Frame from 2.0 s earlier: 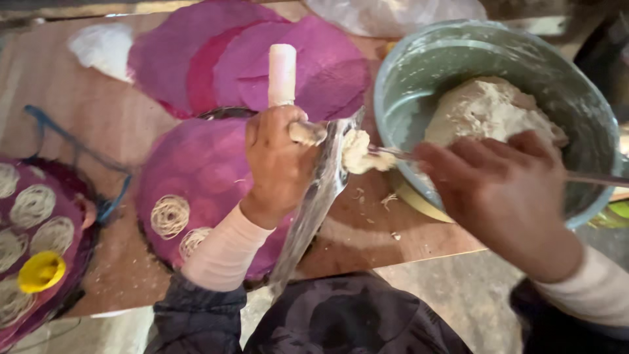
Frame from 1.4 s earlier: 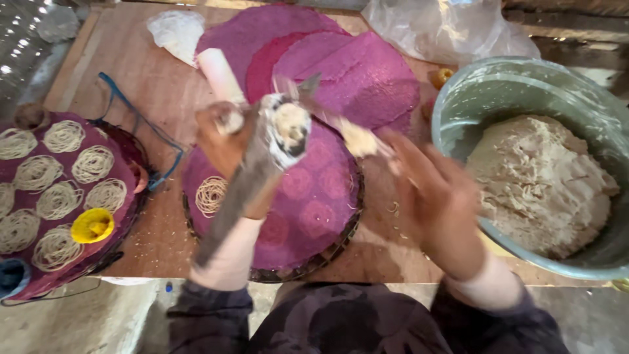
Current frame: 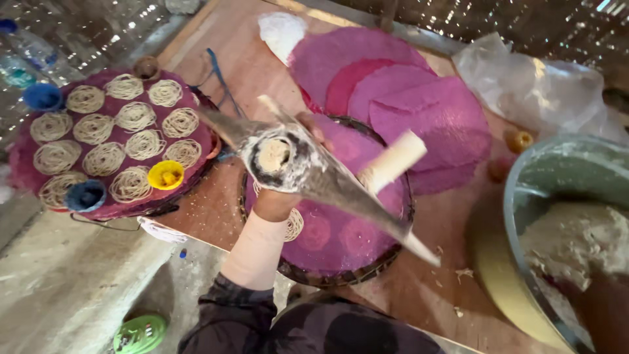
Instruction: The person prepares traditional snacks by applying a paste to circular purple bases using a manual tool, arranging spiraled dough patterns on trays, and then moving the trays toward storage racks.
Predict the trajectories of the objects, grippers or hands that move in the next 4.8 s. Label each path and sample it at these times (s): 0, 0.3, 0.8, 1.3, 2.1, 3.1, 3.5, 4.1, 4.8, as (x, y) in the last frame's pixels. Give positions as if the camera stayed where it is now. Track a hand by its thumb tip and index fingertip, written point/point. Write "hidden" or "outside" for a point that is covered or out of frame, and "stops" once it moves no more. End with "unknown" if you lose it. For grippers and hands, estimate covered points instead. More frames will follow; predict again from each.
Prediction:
wooden press barrel with red nozzle: (285, 162) (290, 178) (279, 218) (299, 259) (309, 249) (426, 137) (431, 187) (263, 207) (292, 240)
wooden press plunger with pale peg: (371, 179) (374, 233) (404, 187) (353, 229) (346, 232) (454, 141) (465, 194) (300, 165) (304, 211)
left hand: (307, 139)/(312, 123) (332, 148)/(337, 127) (306, 214)/(291, 191) (319, 268)/(312, 248) (335, 250)/(320, 215) (250, 220)/(235, 215) (243, 171)/(232, 162) (84, 235)/(128, 190) (164, 241)/(200, 243)

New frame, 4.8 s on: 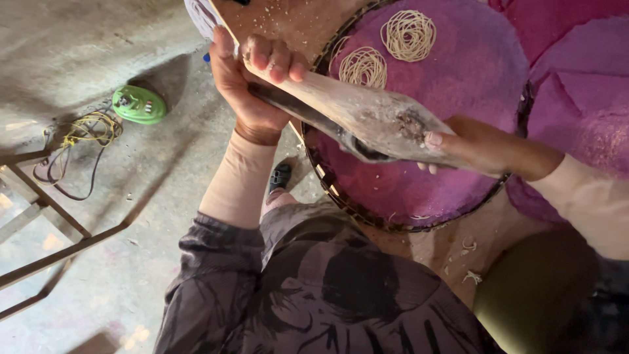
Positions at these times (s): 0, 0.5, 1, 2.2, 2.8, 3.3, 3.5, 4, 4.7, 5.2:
wooden press barrel with red nozzle: (354, 144) (349, 139) (349, 132) (358, 118) (402, 116) (416, 108) (407, 112) (412, 108) (407, 117) (440, 104)
wooden press plunger with pale peg: (393, 123) (391, 117) (404, 116) (430, 130) (456, 112) (464, 94) (449, 98) (459, 86) (451, 98) (487, 89)
left hand: (213, 38)/(254, 74) (193, 14)/(232, 55) (214, 11)/(242, 48) (389, 118)/(405, 107) (356, 93)/(361, 63) outside/(333, 5) outside/(324, 23) outside/(312, 13) outside/(307, 21) outside
right hand: (436, 136)/(427, 158) (430, 132)/(443, 155) (436, 141)/(450, 148) (463, 159)/(451, 142) (492, 150)/(471, 143) (492, 108)/(477, 134) (481, 115)/(472, 138) (488, 107)/(495, 136) (481, 120)/(492, 142) (502, 118)/(507, 125)

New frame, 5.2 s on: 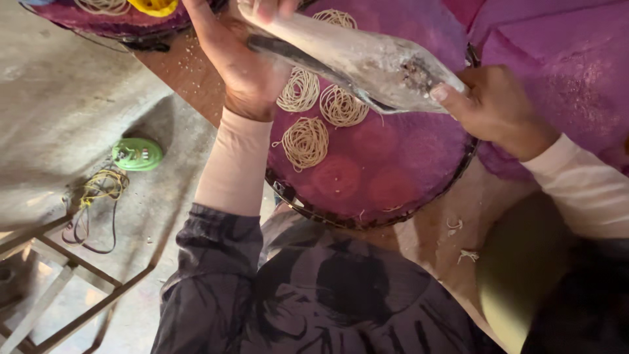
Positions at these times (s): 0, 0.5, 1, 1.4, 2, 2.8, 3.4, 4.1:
wooden press barrel with red nozzle: (359, 96) (349, 80) (349, 52) (321, 67) (341, 154) (332, 180) (375, 193) (362, 193)
wooden press plunger with pale peg: (398, 71) (403, 64) (405, 40) (383, 49) (415, 151) outside (579, 149) (546, 133)
left hand: outside/(240, 12) (364, 49)/(374, 50) (328, 90)/(334, 81) (338, 92)/(330, 43) (368, 141)/(352, 118) (361, 169)/(379, 153) (398, 196)/(411, 176) (385, 192)/(387, 169)
right hand: (434, 92)/(450, 95) (435, 83)/(442, 79) (442, 67)/(449, 68) (431, 73)/(437, 79) (390, 70)/outside outside outside outside

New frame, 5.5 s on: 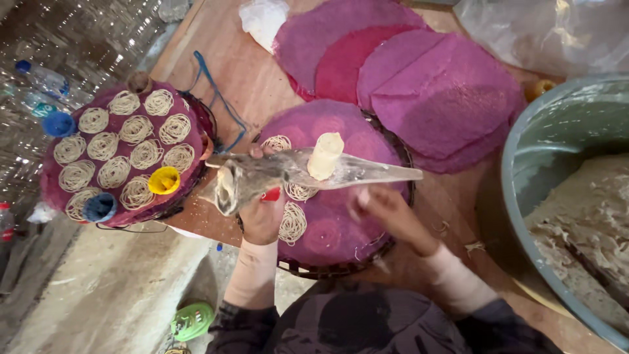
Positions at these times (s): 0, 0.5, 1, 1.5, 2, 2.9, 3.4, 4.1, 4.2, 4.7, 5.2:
wooden press barrel with red nozzle: (236, 184) (236, 197) (240, 201) (241, 205) (240, 208) (244, 207) (243, 202) (247, 204) (244, 204) (241, 199) (248, 197)
wooden press plunger with pale peg: (319, 169) (321, 182) (323, 186) (321, 189) (321, 195) (325, 197) (326, 194) (326, 191) (325, 191) (324, 191) (336, 195)
left hand: (258, 190)/(242, 155) (257, 180)/(255, 159) (251, 191)/(256, 163) (252, 196)/(255, 168) (245, 192)/(256, 169) (246, 192)/(259, 168) (250, 190)/(260, 165) (251, 191)/(260, 167) (242, 193)/(256, 164) (261, 188)/(254, 164) (271, 195)/(275, 173)
right hand: (358, 192)/(349, 197) (377, 188)/(360, 176) (376, 195)/(353, 185) (384, 185)/(357, 182) (382, 205)/(356, 200) (385, 203)/(360, 200) (382, 201)/(359, 194) (382, 201)/(357, 195) (391, 197)/(366, 191) (400, 204)/(378, 185) (395, 223)/(377, 192)

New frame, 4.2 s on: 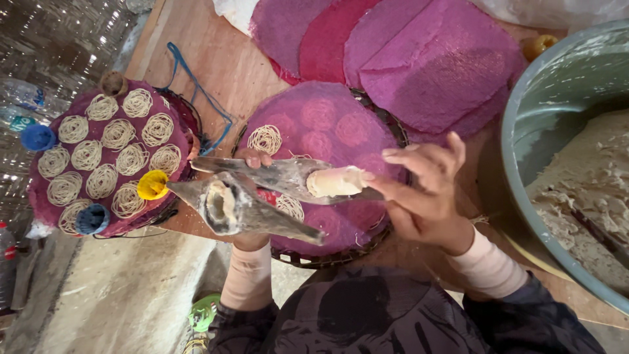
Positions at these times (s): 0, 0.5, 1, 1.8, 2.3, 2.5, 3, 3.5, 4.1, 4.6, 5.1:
wooden press barrel with red nozzle: (230, 205) (226, 200) (234, 196) (258, 212) (270, 216) (311, 213) (409, 196) (392, 167) (347, 133) (353, 141) (241, 126)
wooden press plunger with pale peg: (313, 182) (313, 182) (327, 183) (281, 134) (291, 135) (325, 132) (385, 115) (364, 107) (320, 97) (317, 107) (330, 183)
long thin dough spatula: (599, 234) (599, 234) (599, 234) outside outside outside outside (521, 268) (518, 247) (445, 235) (481, 235)
left hand: (226, 193)/(237, 161) (246, 185)/(236, 160) (258, 191)/(260, 168) (224, 184)/(243, 155) (245, 189)/(250, 167) (287, 171)/(285, 153) (399, 149)/(387, 136) (408, 130)/(390, 111) (358, 112)/(335, 90) (365, 140)/(354, 113) (274, 145)/(266, 101)
right hand: (384, 181)/(356, 179) (394, 187)/(368, 171) (390, 208)/(367, 179) outside outside (627, 260)/(608, 251) outside (497, 247)/(477, 205) (484, 236)/(477, 200) (445, 242)/(446, 223) unknown

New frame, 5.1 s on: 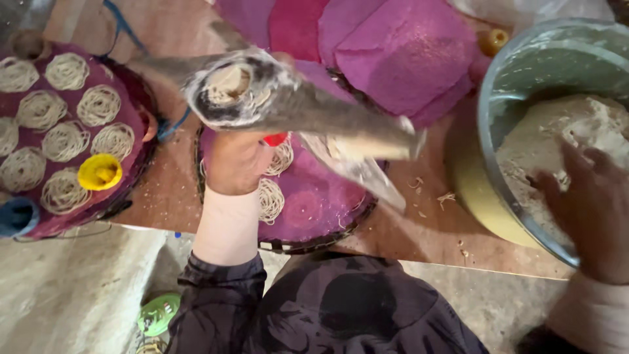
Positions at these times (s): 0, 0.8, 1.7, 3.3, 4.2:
wooden press barrel with red nozzle: (241, 90) (269, 211) (405, 50) (226, 214) (284, 220)
wooden press plunger with pale peg: (339, 155) (361, 171) (442, 58) (251, 145) (286, 185)
long thin dough spatula: (471, 203) (529, 199) (529, 199) hidden hidden
left hand: (280, 114)/(269, 64) (305, 220)/(285, 197) (222, 219)/(190, 214) (14, 290)/(50, 220) (157, 272)/(180, 257)

